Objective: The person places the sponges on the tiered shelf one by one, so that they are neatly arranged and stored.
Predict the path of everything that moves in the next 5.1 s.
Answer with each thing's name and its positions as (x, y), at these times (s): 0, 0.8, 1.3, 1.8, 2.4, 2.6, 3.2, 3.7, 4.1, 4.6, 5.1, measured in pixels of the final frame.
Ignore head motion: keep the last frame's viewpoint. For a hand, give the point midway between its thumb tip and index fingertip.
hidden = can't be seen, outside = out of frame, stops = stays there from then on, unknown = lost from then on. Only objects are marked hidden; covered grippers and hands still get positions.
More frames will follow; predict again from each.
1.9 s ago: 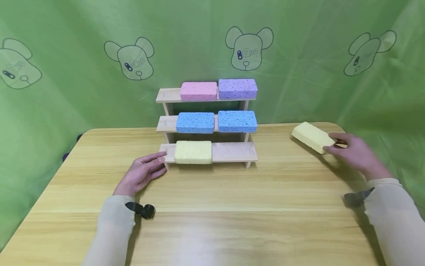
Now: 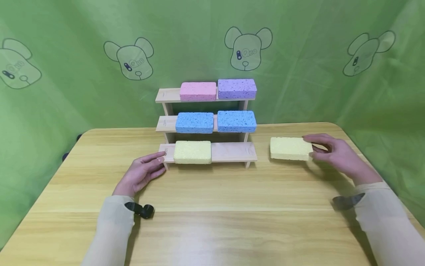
yellow sponge: (291, 149) (287, 146) (282, 148) (278, 148) (272, 150) (270, 148) (262, 150) (255, 150) (249, 150) (241, 149) (237, 149)
right hand: (314, 145) (313, 143) (307, 147) (305, 148) (299, 149) (296, 148) (288, 149) (281, 149) (274, 149) (267, 148) (263, 148)

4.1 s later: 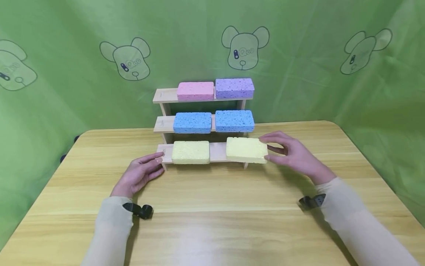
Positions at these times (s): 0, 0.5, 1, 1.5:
yellow sponge: (247, 150) (239, 148) (235, 149) (235, 149)
right hand: (272, 148) (265, 147) stops

